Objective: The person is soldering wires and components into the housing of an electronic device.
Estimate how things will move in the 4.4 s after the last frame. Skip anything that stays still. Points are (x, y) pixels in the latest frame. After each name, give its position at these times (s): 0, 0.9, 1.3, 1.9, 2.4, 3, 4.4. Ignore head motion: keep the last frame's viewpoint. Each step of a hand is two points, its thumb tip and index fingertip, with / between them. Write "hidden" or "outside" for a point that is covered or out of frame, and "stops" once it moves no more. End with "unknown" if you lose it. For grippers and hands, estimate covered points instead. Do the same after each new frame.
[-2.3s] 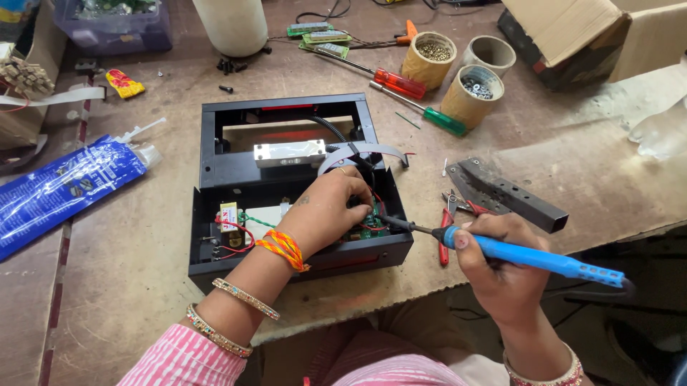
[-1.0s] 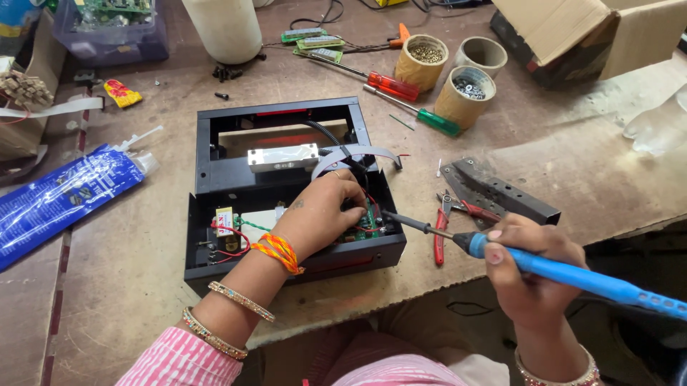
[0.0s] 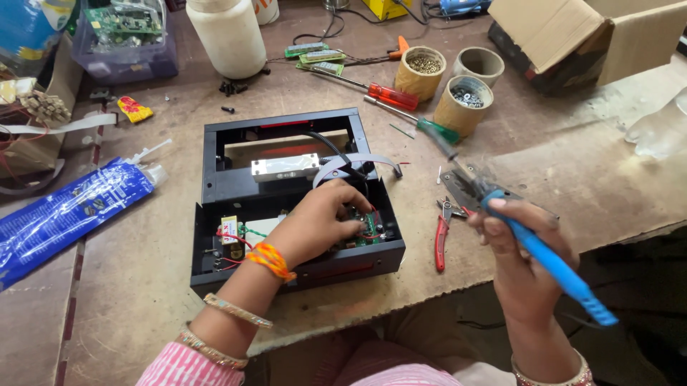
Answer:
blue soldering iron: (513, 221) (406, 197) (406, 199) (462, 202) (542, 245) (502, 258) (484, 255)
left hand: (362, 228)/(366, 213) (372, 211)/(376, 205) (373, 208)/(374, 204) (369, 229)/(372, 219) (367, 228)/(369, 222) (362, 228)/(363, 220) (361, 229)/(360, 220)
right hand: (492, 220)/(502, 210) (387, 207)/(390, 197) (388, 210)/(392, 196) (431, 210)/(446, 202) (534, 246)/(541, 235) (485, 248)/(483, 242) (458, 243)/(456, 239)

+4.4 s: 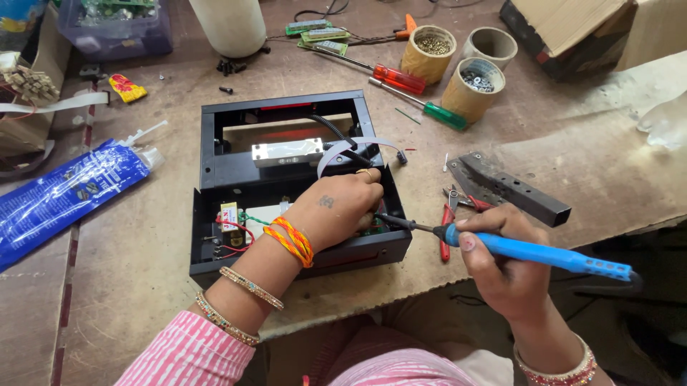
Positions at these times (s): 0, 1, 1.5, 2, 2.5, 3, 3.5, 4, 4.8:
blue soldering iron: (499, 246) (554, 253) (649, 242) outside (610, 225) (597, 220) stops
black metal device housing: (297, 189) (297, 189) (297, 189) (297, 189) (297, 189) (297, 189) (297, 189) (297, 189) (342, 192)
grey ribbon cable: (354, 142) (354, 142) (354, 142) (354, 142) (354, 142) (354, 142) (368, 149) (344, 107) (372, 127)
left hand: (369, 216)/(368, 207) (372, 216)/(371, 208) (375, 213)/(373, 206) (379, 202)/(368, 194) (369, 201)/(357, 195) (371, 213)/(354, 224) (386, 231)/(379, 228) (365, 129)/(369, 114) (367, 269)/(361, 249)
right hand: (473, 232)/(470, 228) (540, 241)/(537, 239) (663, 241)/(650, 240) outside (598, 211)/(606, 202) (500, 243)/(508, 250) (404, 144)/(390, 131) (393, 109)/(392, 56) (373, 153)/(368, 144)

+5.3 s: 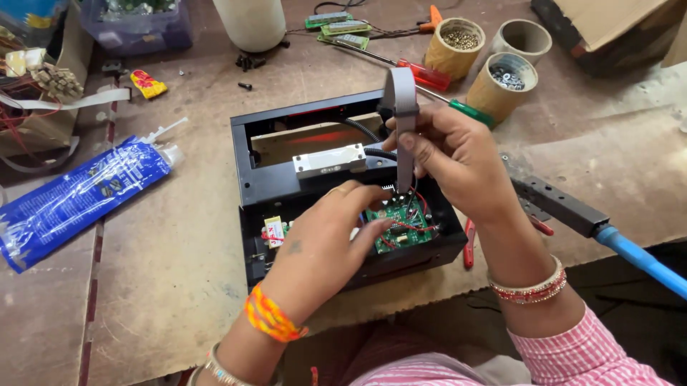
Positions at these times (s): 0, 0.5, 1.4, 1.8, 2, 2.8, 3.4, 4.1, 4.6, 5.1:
grey ribbon cable: (405, 107) (418, 135) (428, 163) (428, 164) (431, 174) (445, 129) (440, 166) (422, 178) (423, 176) (426, 174)
left hand: (385, 221)/(384, 199) (414, 243)/(411, 226) (394, 186)/(390, 157) (396, 231)/(389, 216) (396, 220)/(390, 212) (403, 161)/(405, 130) (393, 181)/(396, 178) (354, 223)/(384, 197) (354, 224)/(381, 204) (358, 219)/(387, 206)
right hand: (404, 142)/(395, 122) (428, 153)/(419, 130) (415, 158)/(412, 140) (415, 168)/(412, 148) (418, 189)/(404, 174) (426, 148)/(411, 135) (423, 186)/(398, 168) (407, 213)/(398, 201) (410, 210)/(400, 196) (410, 207)/(402, 193)

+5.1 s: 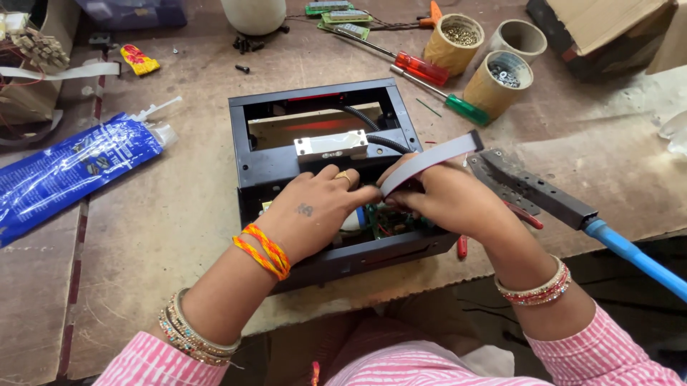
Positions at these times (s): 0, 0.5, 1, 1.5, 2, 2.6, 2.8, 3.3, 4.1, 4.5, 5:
grey ribbon cable: (413, 166) (411, 167) (404, 160) (405, 160) (394, 163) (399, 164) (401, 163) (403, 166) (395, 158) (372, 150) (361, 148)
left hand: (343, 210)/(372, 197) (367, 214)/(361, 201) (361, 207)/(358, 196) (357, 202)/(359, 196) (356, 202)/(355, 196) (355, 203)/(363, 181) (360, 208)/(367, 185) (336, 215)/(363, 200) (337, 219)/(366, 204) (338, 216)/(365, 205) (371, 188)/(358, 153)
right hand: (395, 199)/(388, 185) (394, 200)/(385, 185) (392, 198)/(382, 186) (392, 197)/(383, 187) (395, 200)/(382, 189) (391, 203)/(380, 190) (396, 203)/(384, 193) (395, 206)/(385, 197) (396, 203)/(388, 191) (394, 199)/(381, 189) (383, 188)/(371, 176)

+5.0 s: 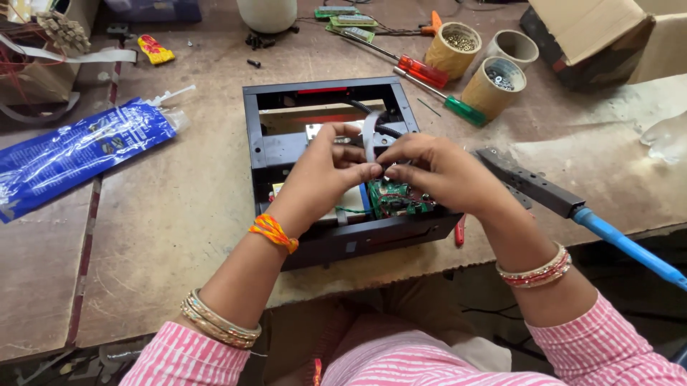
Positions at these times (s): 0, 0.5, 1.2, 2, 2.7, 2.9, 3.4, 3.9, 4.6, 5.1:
grey ribbon cable: (369, 137) (360, 131) (351, 153) (354, 150) (351, 152) (351, 152) (348, 153) (350, 156) (393, 150) (410, 159)
left hand: (377, 176)/(365, 143) (376, 136)/(332, 88) (363, 163)/(347, 142) (365, 160)/(352, 140) (363, 165)/(349, 144) (362, 164)/(346, 143) (361, 165)/(345, 145) (363, 167)/(346, 148) (393, 159)/(400, 103) (365, 26)/(365, 23)
right hand: (389, 175)/(378, 164) (386, 158)/(395, 130) (388, 189)/(382, 178) (389, 187)/(380, 174) (389, 191)/(380, 177) (389, 191)/(383, 179) (399, 195)/(384, 184) (414, 197)/(379, 194) (381, 184)/(379, 175) (371, 209)/(361, 206)

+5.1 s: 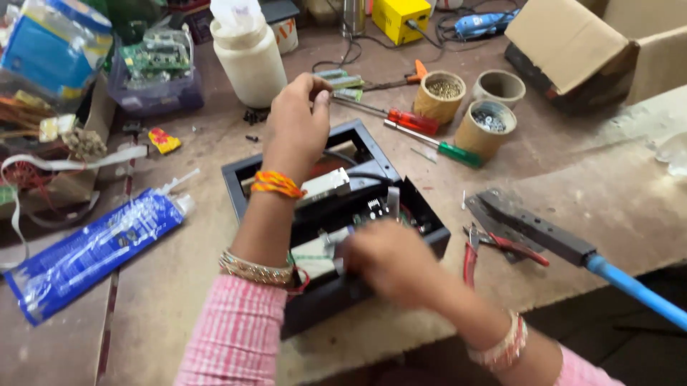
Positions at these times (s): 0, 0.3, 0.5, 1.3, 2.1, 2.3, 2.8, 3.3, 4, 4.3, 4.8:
black metal device housing: (333, 220) (316, 187) (320, 182) (329, 183) (311, 194) (318, 222) stops
grey ribbon cable: (391, 206) (372, 168) (376, 168) (380, 175) (380, 194) (380, 198) (380, 210) (357, 222) stops
green LCD display module: (331, 75) (331, 75) (343, 48) (349, 48) (409, 180) (406, 181) (374, 193) (279, 266) (271, 252) (266, 251) (274, 244)
left hand: (326, 94)/(327, 90) (326, 73)/(328, 70) (327, 63)/(331, 54) (343, 64)/(334, 3) (422, 167)/(411, 147) (409, 183)/(407, 149) (355, 150)/(382, 104) (323, 218)/(316, 183) (321, 219)/(316, 188) (319, 220)/(316, 188) (323, 221)/(321, 191)
right hand: (360, 261)/(349, 260) (328, 216)/(329, 210) (335, 220)/(329, 214) (327, 216)/(328, 208) (339, 259)/(324, 243) (339, 268)/(324, 250) (377, 250)/(372, 232) (361, 229)/(350, 217) (362, 219)/(354, 219) (355, 227)/(351, 222) (356, 229)/(349, 223)

